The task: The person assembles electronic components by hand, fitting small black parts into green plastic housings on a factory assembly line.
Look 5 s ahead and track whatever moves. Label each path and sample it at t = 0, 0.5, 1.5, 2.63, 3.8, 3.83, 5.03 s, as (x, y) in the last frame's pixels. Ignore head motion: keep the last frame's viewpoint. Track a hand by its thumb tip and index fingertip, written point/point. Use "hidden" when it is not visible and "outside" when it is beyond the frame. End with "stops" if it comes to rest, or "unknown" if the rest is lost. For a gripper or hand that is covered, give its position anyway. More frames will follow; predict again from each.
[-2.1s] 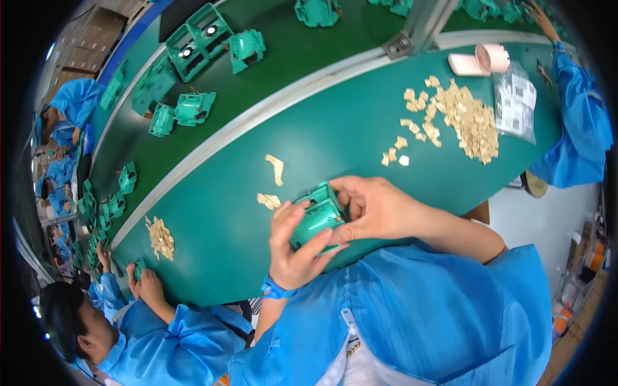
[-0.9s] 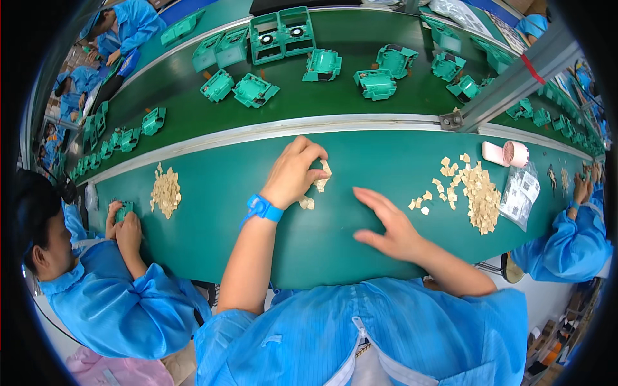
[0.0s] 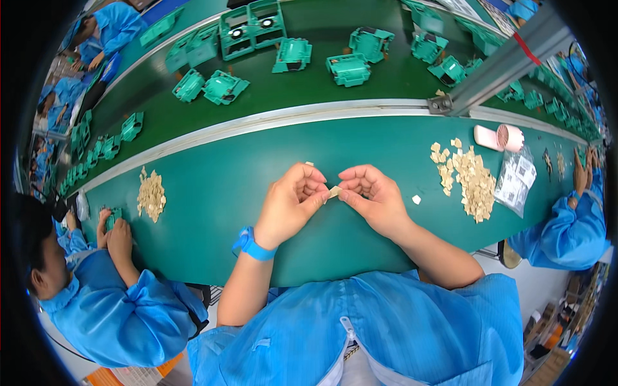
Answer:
small black adhesive part: (333, 192) (355, 199) (400, 206) (412, 201) (475, 186) (477, 186) (390, 173)
left hand: (327, 193)/(320, 181) (346, 206)/(331, 198) (380, 210)/(374, 197) (392, 208)/(381, 203) (419, 191)/(413, 189) (419, 190)/(415, 190) (375, 181)/(369, 169)
right hand: (343, 195)/(342, 174) (357, 207)/(359, 200) (429, 198)/(431, 184) (407, 211)/(402, 210) (475, 198)/(472, 193) (474, 198)/(473, 193) (401, 173)/(402, 172)

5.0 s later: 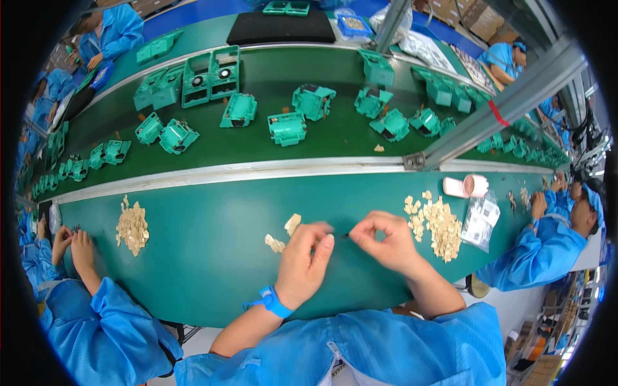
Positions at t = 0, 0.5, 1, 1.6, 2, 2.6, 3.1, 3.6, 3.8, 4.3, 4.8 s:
green plastic housing: (372, 102) (371, 100) (346, 271) (341, 273) (340, 272) (339, 270) (340, 270) (335, 270) (339, 270) (348, 271) (353, 272)
small black adhesive part: (345, 235) hidden hidden (359, 287) (357, 286) (357, 284) (362, 278) (355, 283) (350, 287) (349, 291) (352, 292)
left hand: (329, 240)/(324, 227) (332, 237)/(321, 211) (343, 296)/(359, 266) (343, 296)/(348, 278) (341, 297)/(347, 277) (342, 297)/(350, 290) (341, 294)/(353, 289) (332, 292)/(347, 291) (335, 295)/(346, 297) (342, 305)/(344, 303) (344, 307)/(346, 304)
right hand: (356, 231)/(357, 229) (375, 107)/(404, 69) (351, 249)/(339, 190) (363, 289)/(370, 283) (360, 288)/(369, 282) (358, 287)/(365, 281) (363, 283)/(363, 278) (360, 287)/(364, 269) (359, 284)/(360, 285) (356, 290)/(360, 289) (358, 292)/(363, 290)

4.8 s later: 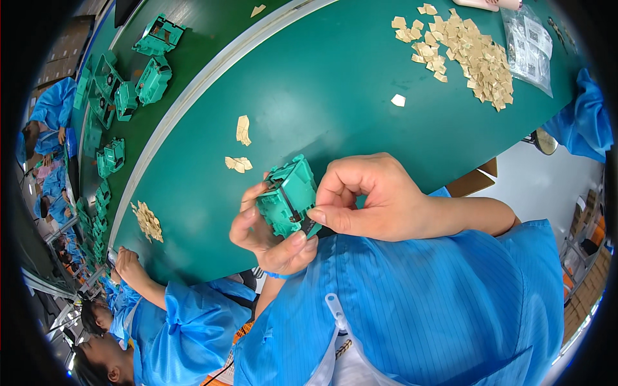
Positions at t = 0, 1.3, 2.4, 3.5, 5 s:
green plastic housing: (289, 198) (285, 185) (181, 42) stops
small black adhesive part: (307, 224) (322, 193) hidden hidden hidden
small black adhesive part: (258, 11) (258, 11) hidden (298, 111) (420, 92)
left hand: (317, 238)/(309, 241) (320, 207)/(320, 219) (283, 110)/(272, 113) (296, 121)/(283, 102) (407, 105)/(400, 90)
right hand: (317, 221)/(330, 213) (322, 181)/(313, 163) (270, 19)/(271, 20) (400, 102)/(399, 64) (461, 65)/(461, 55)

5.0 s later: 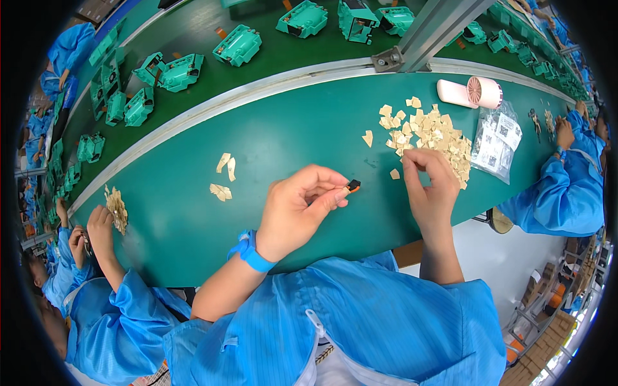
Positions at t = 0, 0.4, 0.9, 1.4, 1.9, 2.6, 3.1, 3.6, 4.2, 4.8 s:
green plastic housing: (356, 19) (356, 19) (356, 19) (356, 19) (356, 19) (356, 19) (315, 179) (291, 214) stops
small black adhesive part: (351, 186) (365, 192) (368, 189) (432, 172) (379, 188) (318, 116) (283, 81) (341, 155) (329, 163) (329, 163)
left hand: (339, 193)/(338, 179) (351, 195)/(354, 188) (354, 195)/(356, 189) (387, 156)/(384, 153) (368, 185)/(360, 193) (281, 159)/(273, 143) (309, 209)/(309, 174) (323, 241)/(296, 196) (318, 236)/(296, 198) (316, 234)/(295, 198)
right hand: (407, 161)/(409, 153) (369, 197)/(365, 196) (369, 197)/(365, 195) (438, 174)/(443, 169) (395, 183)/(411, 170) (354, 69)/(369, 47) (313, 138)/(299, 84) (343, 205)/(354, 153) (327, 223)/(341, 171) (323, 222)/(341, 169)

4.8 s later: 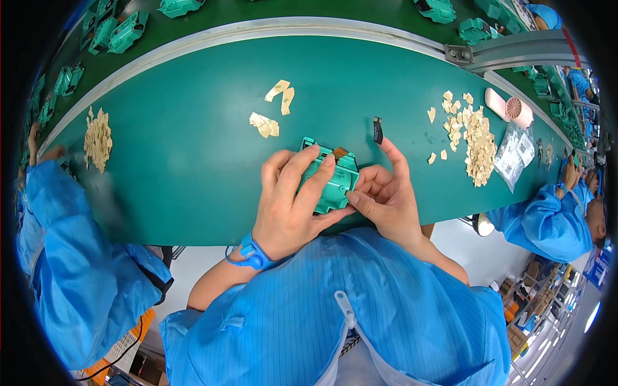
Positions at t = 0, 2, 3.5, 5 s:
green plastic housing: (328, 177) (324, 177) (315, 170) (343, 183)
small black adhesive part: (378, 130) (342, 202) (339, 184) (328, 208)
left hand: (337, 206)/(331, 161) (324, 206)/(328, 159) (314, 201)/(334, 199) (323, 228)/(329, 221)
right hand: (352, 195)/(378, 140) (345, 205)/(362, 203) (347, 183)/(352, 185) (342, 209)/(351, 206)

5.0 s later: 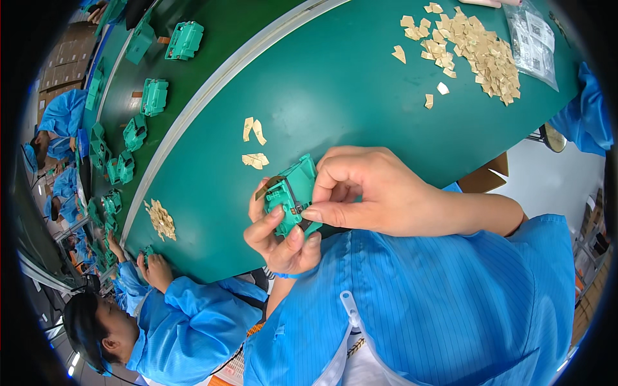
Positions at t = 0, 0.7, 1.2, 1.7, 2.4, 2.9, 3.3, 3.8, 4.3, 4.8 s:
green plastic housing: (292, 197) (283, 189) (271, 186) (207, 31) (203, 40) stops
small black adhesive part: (303, 218) (306, 196) hidden hidden hidden hidden hidden hidden hidden hidden
small black adhesive part: (247, 128) (247, 128) (247, 128) (247, 128) (306, 120) (351, 125) (370, 114) (419, 122) (417, 110) (425, 103)
left hand: (321, 233)/(307, 229) (314, 217)/(306, 222) (324, 203)/(305, 203) (259, 138)/(245, 133) (318, 132)/(318, 130) (348, 136)/(348, 130) (364, 128)/(368, 115) (403, 127)/(406, 113) (408, 128)/(408, 118) (408, 116)/(410, 105)
right hand: (317, 215)/(331, 206) (309, 205)/(325, 186) (299, 191)/(291, 160) (225, 35)/(245, 28) (325, 119)/(318, 108) (366, 132)/(360, 122) (437, 75)/(437, 65) (428, 122)/(415, 125) (419, 120)/(411, 121) (427, 109)/(417, 113)

